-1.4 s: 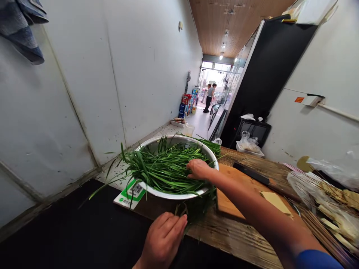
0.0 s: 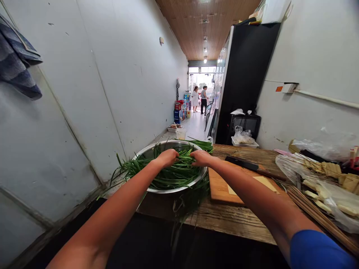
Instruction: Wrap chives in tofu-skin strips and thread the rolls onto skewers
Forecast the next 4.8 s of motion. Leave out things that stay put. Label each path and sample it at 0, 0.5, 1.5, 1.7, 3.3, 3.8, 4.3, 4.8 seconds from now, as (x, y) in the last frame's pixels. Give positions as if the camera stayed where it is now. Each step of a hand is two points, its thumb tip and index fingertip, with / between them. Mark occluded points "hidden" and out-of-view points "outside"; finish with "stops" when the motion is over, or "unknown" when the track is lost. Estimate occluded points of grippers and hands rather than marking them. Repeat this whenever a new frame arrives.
small bunch of green chives: (185, 157) (188, 152) (188, 154) (187, 154) (195, 155) (197, 155) (199, 155) (201, 156)
left hand: (178, 160)/(177, 162) (181, 159)/(182, 160) (184, 161)/(182, 159) (183, 156)/(183, 154) (198, 156)/(196, 162) (201, 156)/(198, 163) stops

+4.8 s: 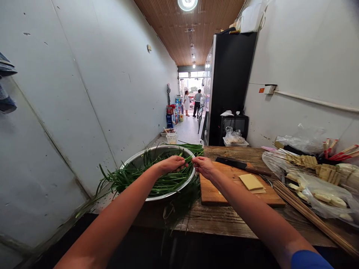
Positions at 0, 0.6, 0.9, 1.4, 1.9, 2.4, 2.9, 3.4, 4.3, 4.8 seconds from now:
small bunch of green chives: (188, 161) (190, 161) (190, 160) (205, 160) (248, 166) (249, 171) (254, 174) (244, 177) (227, 184) (230, 185)
pale yellow tofu-skin strip: (219, 191) (219, 191) (219, 191) (219, 191) (219, 191) (219, 191) (219, 191) (222, 188) (226, 182) (228, 182)
left hand: (190, 162)/(188, 167) (193, 163)/(189, 169) (195, 164)/(190, 169) (204, 162)/(202, 167) (247, 166)/(244, 172) (245, 171)/(245, 175) (246, 172)/(250, 172) (246, 171)/(247, 179) (226, 183)/(227, 183) (229, 186)/(229, 189)
right hand: (191, 159)/(193, 160) (198, 164)/(190, 155) (194, 165)/(190, 156) (211, 163)/(210, 162) (250, 169)/(250, 170) (255, 178)/(251, 177) (253, 174)/(253, 178) (246, 168)/(245, 171) (231, 185)/(229, 186) (243, 182)/(239, 181)

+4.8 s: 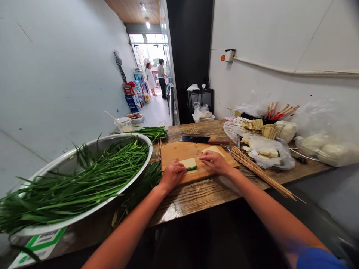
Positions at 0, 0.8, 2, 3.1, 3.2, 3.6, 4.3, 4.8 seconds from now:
right hand: (201, 161)/(198, 161) (196, 171)/(197, 172) (195, 172)/(198, 175) (195, 169)/(197, 171) (194, 169)/(197, 171) (195, 171)/(198, 171) (188, 171)/(191, 174) (190, 171)/(190, 171)

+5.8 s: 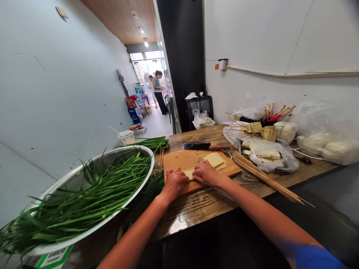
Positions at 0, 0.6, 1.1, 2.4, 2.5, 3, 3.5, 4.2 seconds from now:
pale yellow tofu-skin strip: (189, 175) (189, 174) (189, 173) (188, 173) (188, 172) (189, 172) (188, 171) (191, 168)
left hand: (189, 179)/(189, 184) (190, 181)/(190, 184) (187, 176)/(188, 181) (187, 174)/(187, 178) (186, 174)/(186, 179) (185, 173)/(187, 176) (186, 173)/(187, 173) (184, 171)/(187, 173)
right hand: (193, 178)/(194, 178) (192, 178)/(195, 180) (192, 178)/(192, 178) (192, 175)/(192, 174) (193, 174)/(193, 173) (192, 172)/(193, 172) (193, 171)/(193, 172) (229, 161)/(226, 160)

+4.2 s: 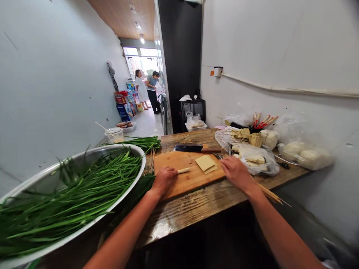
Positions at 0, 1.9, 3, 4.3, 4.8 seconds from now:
bamboo skewer: hidden hidden (189, 207) (183, 206) (181, 201)

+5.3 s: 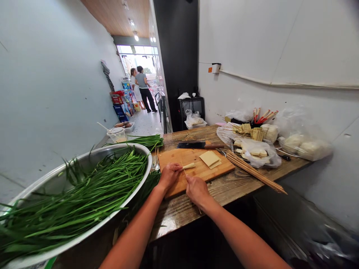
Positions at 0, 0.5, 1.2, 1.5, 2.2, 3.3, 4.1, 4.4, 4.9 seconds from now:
small bunch of green chives: hidden hidden hidden (166, 168) (177, 166) (173, 169) stops
pale yellow tofu-skin strip: (187, 166) (186, 166) (193, 155) (198, 154) hidden (195, 160) stops
pale yellow tofu-skin strip: (209, 158) (209, 158) (207, 155) (210, 153) (183, 174) (179, 183) stops
bamboo skewer: (190, 186) (189, 188) (201, 173) (208, 174) (201, 176) (201, 176) hidden hidden hidden
left hand: (182, 169)/(185, 169) (180, 168)/(182, 167) (186, 158)/(188, 158) (191, 156)/(193, 156) (175, 174)/(178, 171) (170, 205)/(175, 194) (84, 247)/(103, 230) (87, 194)/(99, 185) (105, 183)/(114, 178)
right hand: (189, 182)/(187, 182) (197, 174)/(195, 170) (212, 159)/(211, 164) (215, 152)/(214, 157) (185, 164)/(187, 169) (186, 186)/(187, 189) (123, 182)/(125, 182) (118, 177)/(121, 180) (136, 158)/(127, 158)

